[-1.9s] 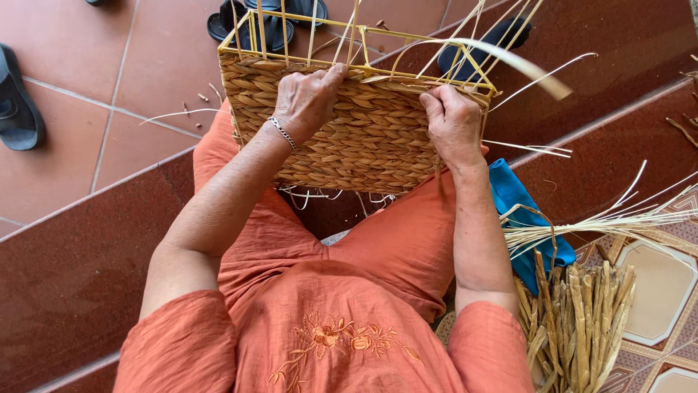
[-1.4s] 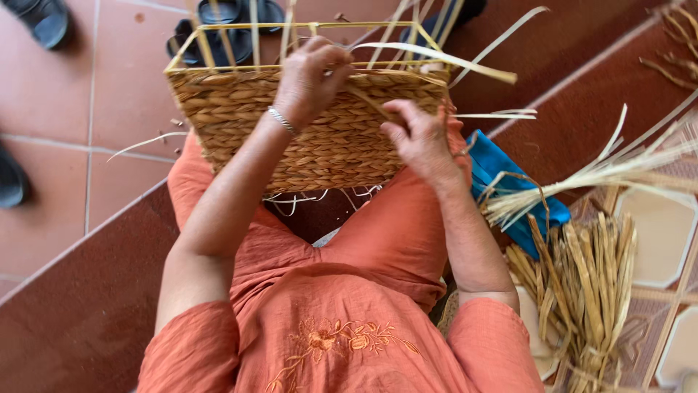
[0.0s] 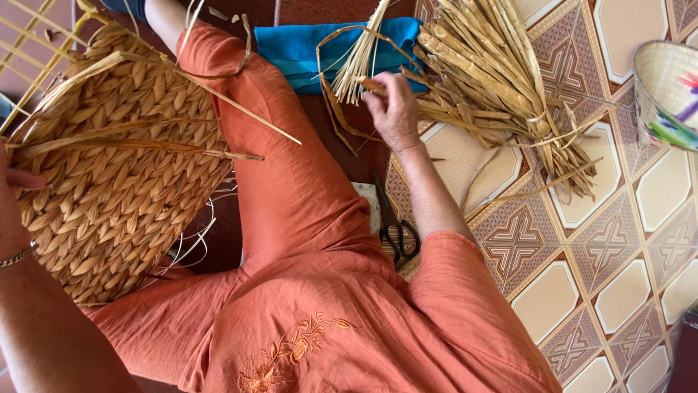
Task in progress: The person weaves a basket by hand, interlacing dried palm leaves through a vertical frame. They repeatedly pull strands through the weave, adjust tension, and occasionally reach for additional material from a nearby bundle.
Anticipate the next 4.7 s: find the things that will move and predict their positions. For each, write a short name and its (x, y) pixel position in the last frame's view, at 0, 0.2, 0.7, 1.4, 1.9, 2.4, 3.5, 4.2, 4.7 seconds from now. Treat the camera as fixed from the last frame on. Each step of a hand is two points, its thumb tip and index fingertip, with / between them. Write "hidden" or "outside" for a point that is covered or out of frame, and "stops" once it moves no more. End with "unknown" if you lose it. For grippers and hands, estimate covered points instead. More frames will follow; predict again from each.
woven basket on yellow wire frame: (115, 164) (115, 159) (116, 158) (84, 165) (124, 165) (104, 167) (49, 142) (56, 142) (47, 145)
dried leaf strand: (376, 87) (375, 111) (417, 79) (397, 51) (411, 76) (337, 94) (126, 12) (137, 13) (53, 22)
left hand: (15, 144)/(25, 144) (18, 149)/(27, 149) (13, 149)/(25, 147) (42, 114)/(31, 110) (11, 156)/(22, 145) (20, 144)/(18, 138) (7, 72)/outside outside (7, 52)/(10, 26)
right hand: (372, 86)/(380, 79) (368, 114)/(375, 113) (409, 82)/(414, 73) (394, 41)/(397, 41) (409, 91)/(414, 88) (256, 88)/(257, 80) (9, 68)/(8, 58) (87, 85)/(71, 65) (47, 21)/(32, 1)

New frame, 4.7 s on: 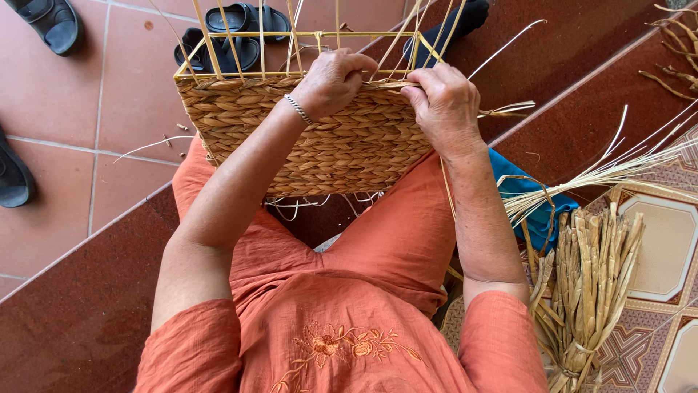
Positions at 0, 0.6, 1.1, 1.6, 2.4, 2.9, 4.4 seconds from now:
dried leaf strand: (398, 85) (482, 90) (443, 97) (451, 92) (436, 100) (501, 111) (426, 113)
left hand: (356, 71)/(373, 65) (366, 92)/(360, 77) (360, 87)/(358, 80) (349, 94)/(351, 89) (365, 73)/(358, 57) (372, 92)/(393, 75) (378, 63)/(364, 44)
right hand: (402, 87)/(409, 77) (401, 86)/(421, 94) (382, 71)/(397, 80) (377, 81)/(389, 81) (404, 115)/(412, 102) (432, 76)/(433, 75) (422, 88)/(437, 90)

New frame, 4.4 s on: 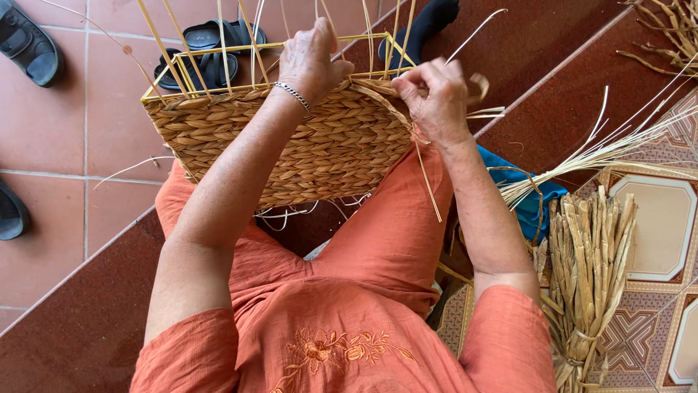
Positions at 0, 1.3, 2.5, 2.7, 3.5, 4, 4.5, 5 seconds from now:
dried leaf strand: (398, 109) (391, 98) (396, 86) (437, 84) (397, 102) (398, 104) (486, 101) (497, 97)
left hand: (346, 63)/(328, 45) (354, 89)/(373, 67) (361, 93)/(365, 82) (349, 100)/(362, 91) (366, 62)/(359, 50) (380, 73)/(389, 68) (383, 102)/(388, 83) (377, 74)/(378, 70)
right hand: (389, 84)/(405, 85) (391, 112)/(396, 102) (392, 88)/(404, 88) (386, 80)/(399, 79) (391, 104)/(412, 98) (403, 113)/(410, 103) (413, 65)/(421, 73) (411, 81)/(423, 77)

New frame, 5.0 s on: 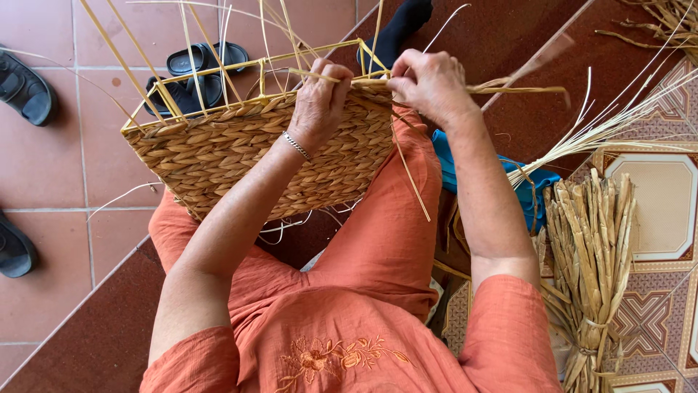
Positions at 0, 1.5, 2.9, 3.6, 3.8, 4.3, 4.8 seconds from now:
woven basket on yellow wire frame: (262, 140) (270, 143) (270, 143) (283, 154) (283, 156) (285, 161) (303, 200)
dried leaf strand: (474, 90) (392, 101) (389, 111) (356, 129) stops
left hand: (350, 81)/(349, 77) (365, 79)/(368, 71) (366, 84)/(361, 86) (323, 88)/(331, 79) (324, 92)/(333, 81) (326, 105)/(332, 98) (419, 232)/(435, 221)
right hand: (385, 84)/(396, 78) (399, 108)/(404, 96) (388, 91)/(412, 96) (512, 202)/(510, 200) (524, 237)/(525, 237) (510, 238)/(513, 243) (476, 273)/(480, 278)

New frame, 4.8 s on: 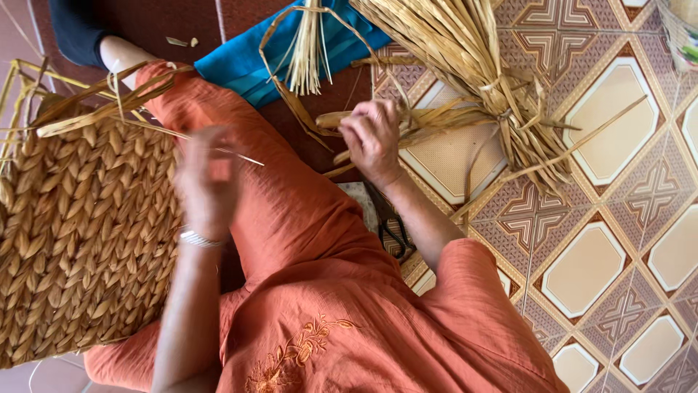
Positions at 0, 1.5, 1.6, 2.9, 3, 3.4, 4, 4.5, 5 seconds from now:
tied bundle of dried leaves: (469, 60) (476, 75) (476, 78) (471, 76) (467, 82) (431, 147) (420, 152) stops
long thin dried leaf strand: (562, 155) (562, 155) (562, 155) (582, 166) (585, 178) (530, 122) stops
left hand: (227, 152)/(220, 129) (279, 143)/(282, 133) (281, 149)/(285, 140) (309, 165)/(313, 159) (340, 173)/(344, 168) (425, 203)/(435, 180) (408, 196)/(414, 182) (408, 193)/(412, 180) (415, 193)/(416, 189)
right hand: (339, 121)/(346, 122) (493, 132)/(521, 85) (504, 123)/(515, 91) (489, 149)/(522, 128) (482, 163)/(510, 148) (423, 220)/(452, 201) (411, 212)/(433, 194) (447, 172)/(442, 175) (454, 172)/(444, 170)

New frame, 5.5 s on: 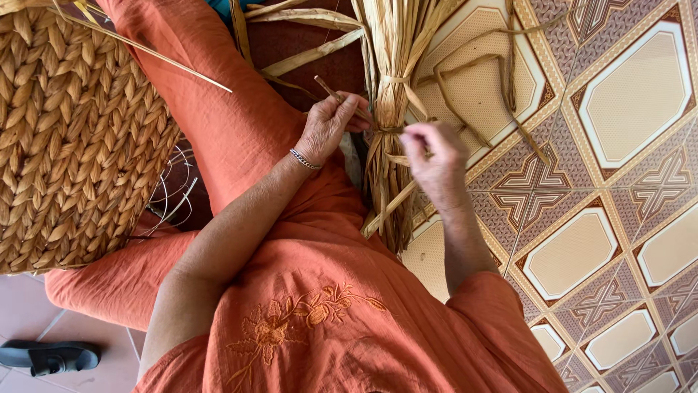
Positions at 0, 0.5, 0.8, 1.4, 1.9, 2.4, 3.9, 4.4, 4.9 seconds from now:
tied bundle of dried leaves: (390, 87) (387, 81) (384, 81) (381, 77) (392, 71) (383, 86) (378, 50) stops
dried leaf strip: (365, 116) (387, 136) (404, 136) (397, 145) (380, 123) (366, 134) (127, 151) (195, 110) (215, 116)
long thin dried leaf strand: (510, 55) (510, 55) (510, 55) (510, 55) (510, 55) (510, 55) (510, 55) (507, 16) outside
left hand: (351, 97)/(362, 105) (375, 142)/(374, 121) (371, 151)/(375, 127) (363, 115)/(359, 107) (368, 130)/(373, 121) (357, 141)/(355, 136) outside (245, 162)/(255, 129) (185, 70)/(178, 60)
right hand: (410, 131)/(415, 130) (404, 148)/(402, 150) (386, 163)/(390, 160) (357, 167)/(396, 131) (389, 155)/(417, 128) (379, 166)/(403, 140) outside (504, 56)/(511, 48) outside

